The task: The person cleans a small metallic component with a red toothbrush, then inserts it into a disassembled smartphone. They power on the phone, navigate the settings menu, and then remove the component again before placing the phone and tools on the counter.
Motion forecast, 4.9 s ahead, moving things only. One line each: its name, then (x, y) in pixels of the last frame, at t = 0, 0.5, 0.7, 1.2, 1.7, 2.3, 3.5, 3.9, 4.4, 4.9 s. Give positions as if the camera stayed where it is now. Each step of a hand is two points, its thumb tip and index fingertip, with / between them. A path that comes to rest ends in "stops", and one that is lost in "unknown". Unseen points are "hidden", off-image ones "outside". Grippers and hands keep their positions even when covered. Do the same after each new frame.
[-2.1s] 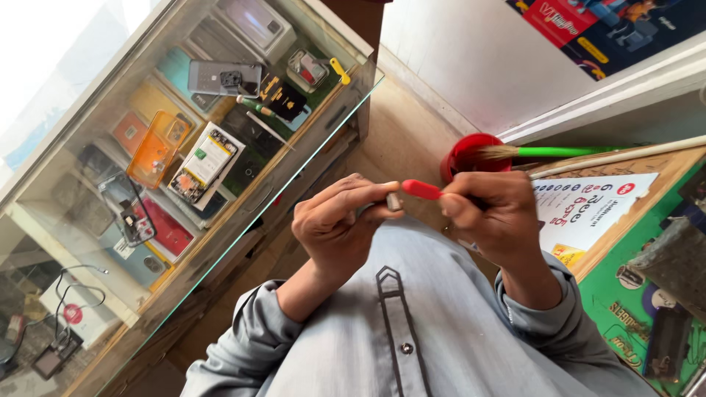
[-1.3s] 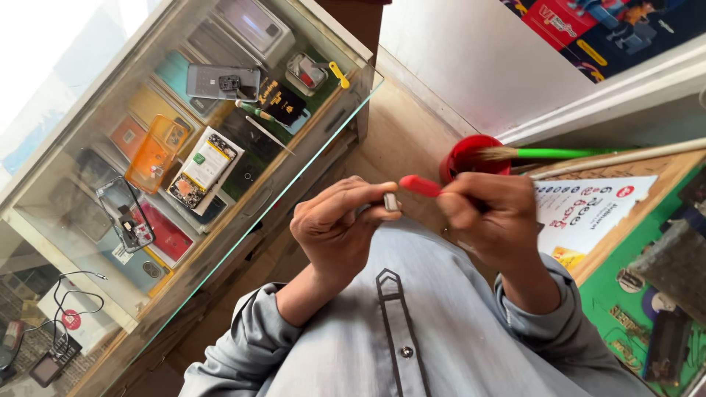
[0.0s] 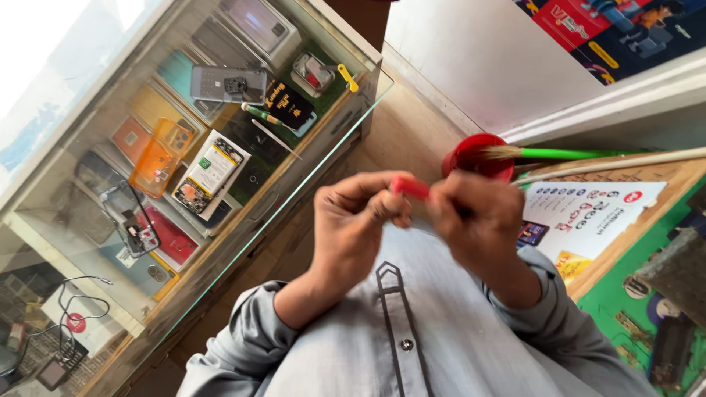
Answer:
red toothbrush: (421, 191) (435, 179) (427, 186) (426, 210) (426, 194) (437, 194) (415, 182) (422, 186) (431, 183) (410, 172)
small metallic component: (395, 192) (406, 196) (399, 189) (409, 195) (408, 202) (406, 201) (404, 173) (400, 173) (395, 172) (389, 170)
left hand: (394, 199)/(404, 183) (408, 203)/(412, 185) (399, 200)/(405, 180) (404, 209)/(412, 188) (414, 210)/(409, 190) (416, 208)/(403, 179) (400, 192)/(404, 182) (395, 187)/(401, 174) (387, 181)/(392, 167) (384, 178)/(388, 166)
right hand: (437, 193)/(443, 207) (448, 179)/(452, 196) (441, 189)/(442, 201) (429, 206)/(430, 214) (433, 202)/(438, 208) (446, 199)/(450, 213) (422, 186)/(435, 197) (426, 180)/(435, 199) (435, 175)/(442, 197) (419, 173)/(429, 192)

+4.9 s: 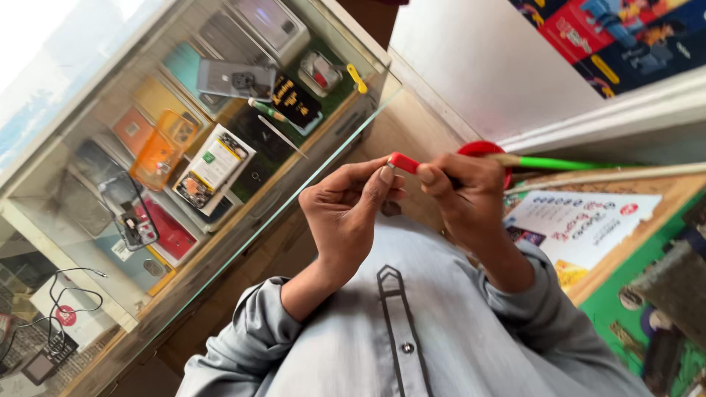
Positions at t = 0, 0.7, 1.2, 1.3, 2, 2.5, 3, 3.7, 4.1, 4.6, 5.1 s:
red toothbrush: (413, 167) (441, 163) (417, 161) (418, 164) (413, 160) (416, 159) (439, 161) (464, 158) (470, 160) (481, 176) (486, 188)
small metallic component: (392, 163) (394, 162) (391, 157) hidden hidden hidden (399, 158) (418, 170) (424, 176) (425, 181) (423, 201)
left hand: (386, 172)/(390, 160) (382, 167)/(392, 160) (386, 165)/(394, 156) (392, 166)/(397, 154) (391, 167)/(399, 166) (392, 167)/(401, 163) (387, 164)/(396, 159) (399, 171)/(412, 177) (402, 175)/(424, 173) (417, 191)/(419, 165) (417, 210)/(423, 191)
right hand: (422, 167)/(431, 188) (447, 152)/(448, 184) (426, 159)/(441, 182) (428, 163)/(438, 181) (425, 159)/(435, 182) (429, 159)/(438, 185) (446, 154)/(453, 185) (432, 180)/(431, 151) (434, 175)/(432, 159) (436, 190)/(441, 170) (444, 215)/(448, 196)

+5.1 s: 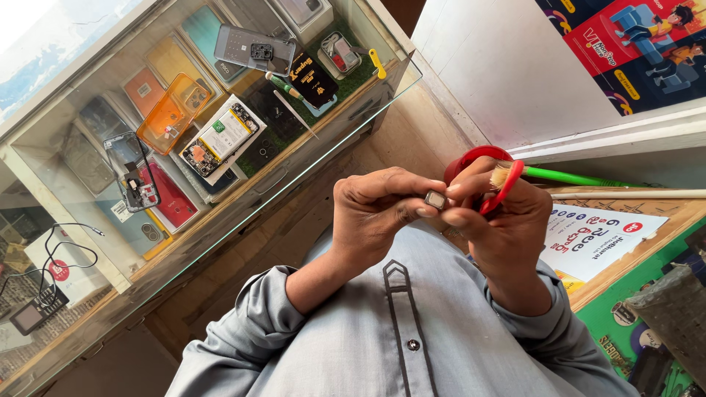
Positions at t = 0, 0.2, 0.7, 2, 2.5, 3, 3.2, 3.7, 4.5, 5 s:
red toothbrush: (502, 193) (515, 194) (444, 215) (430, 178) (418, 190) (422, 171) (426, 174) (430, 195) (440, 168) (431, 180)
small metallic component: (436, 200) (434, 205) (425, 206) (405, 177) (406, 173) (399, 166) (400, 168) (410, 180) (406, 174) (411, 178)
left hand: (429, 208)/(437, 189) (433, 215)/(436, 191) (426, 210)/(419, 187) (397, 185)/(406, 164) (396, 182)/(407, 166) (396, 179)/(407, 164) (398, 181)/(406, 165) (406, 185)/(411, 167) (403, 183)/(407, 164) (409, 185)/(410, 167)
right hand: (457, 215)/(461, 198) (542, 202)/(489, 203) (453, 217)/(454, 229) (441, 173)/(447, 208) (428, 183)/(440, 215) (434, 175)/(446, 209) (440, 177)/(450, 215) (445, 191)/(451, 225) (457, 169)/(455, 208) (450, 183)/(439, 214)

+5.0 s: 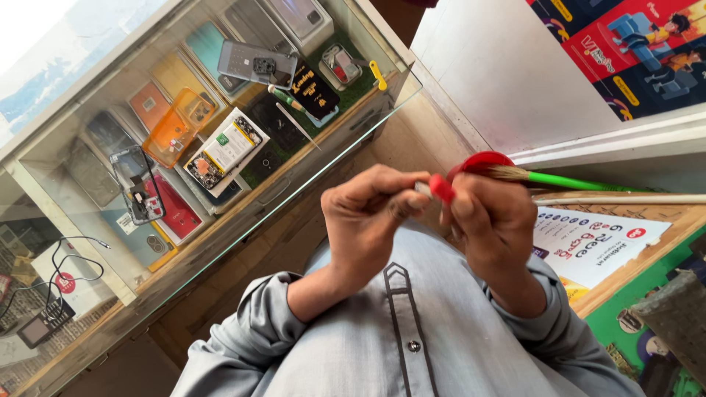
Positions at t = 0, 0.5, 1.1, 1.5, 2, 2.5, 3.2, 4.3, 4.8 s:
red toothbrush: (443, 191) (437, 195) (455, 180) (490, 184) (468, 215) (454, 205) (450, 213) (433, 195) (499, 190)
small metallic component: (424, 189) (421, 185) (424, 192) (427, 192) (435, 198) (432, 195) (424, 208) (404, 197) (404, 195)
left hand: (421, 195)/(422, 177) (420, 194)/(421, 175) (420, 197)/(422, 177) (411, 199)/(432, 186) (416, 196)/(441, 192) (429, 205)/(439, 185) (431, 216)/(428, 193) (405, 208)/(404, 184) (387, 198)/(413, 186)
right hand: (463, 194)/(451, 223) (454, 197)/(456, 229) (473, 177)/(460, 197) (509, 191)/(484, 200) (483, 219)/(466, 224) (463, 203)/(469, 218) (460, 204)/(474, 239) (447, 202)/(470, 225) (523, 201)/(491, 211)

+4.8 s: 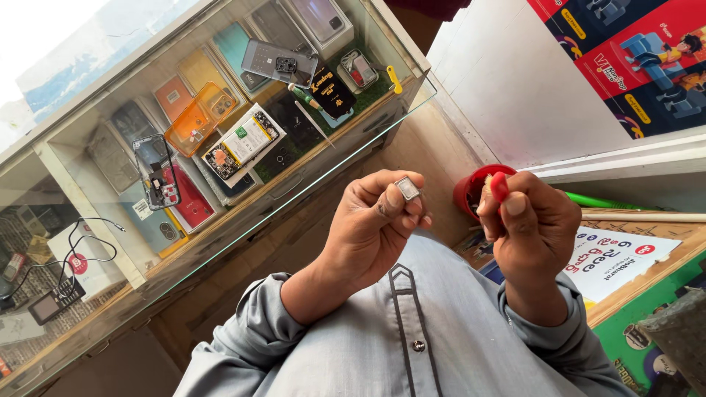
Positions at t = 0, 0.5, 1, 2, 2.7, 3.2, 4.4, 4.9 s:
red toothbrush: (500, 189) (517, 212) (485, 249) (444, 218) (441, 193) (439, 207) (465, 196) (468, 174)
small metallic component: (407, 189) (426, 198) (441, 203) (448, 205) (434, 202) hidden (428, 203) (430, 202)
left hand: (391, 190)/(416, 180) (408, 194)/(435, 190) (432, 211)/(448, 197) (438, 222)/(445, 195) (436, 212)/(440, 187) (434, 217)/(444, 190) (426, 215)/(434, 186) (433, 213)/(437, 185)
right hand: (521, 198)/(492, 210) (463, 217)/(487, 192) (438, 251)/(458, 207) (457, 215)/(466, 227) (457, 189)/(469, 208) (445, 201)/(462, 219) (485, 185)/(484, 224) (488, 176)/(482, 206)

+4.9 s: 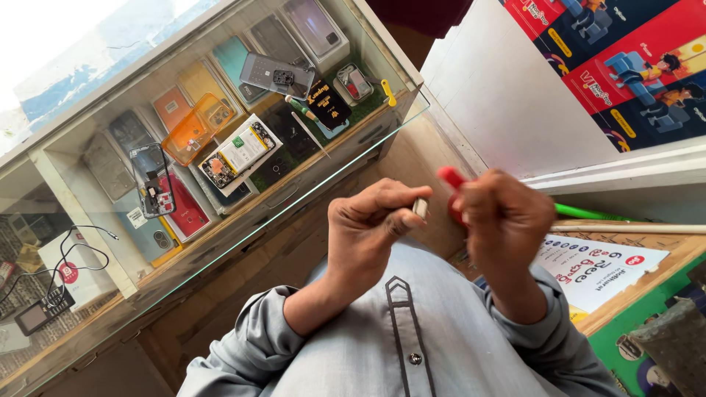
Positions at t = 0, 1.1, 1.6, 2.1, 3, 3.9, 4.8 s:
red toothbrush: (456, 181) (435, 206) (424, 199) (451, 196) (408, 187) (432, 131) (396, 9)
small metallic component: (420, 207) (423, 205) (417, 200) (412, 195) (399, 201) (352, 190) (398, 73)
left hand: (423, 218)/(427, 192) (419, 215)/(429, 193) (403, 203)/(423, 188) (394, 192)/(427, 188) (396, 209)/(399, 189) (333, 187)/(366, 181) (377, 76)/(408, 75)
right hand: (474, 182)/(470, 211) (448, 206)/(455, 231) (439, 194)/(450, 219) (468, 194)/(462, 222) (418, 188)/(433, 204) (426, 140)/(429, 132) (464, 29)/(453, 7)

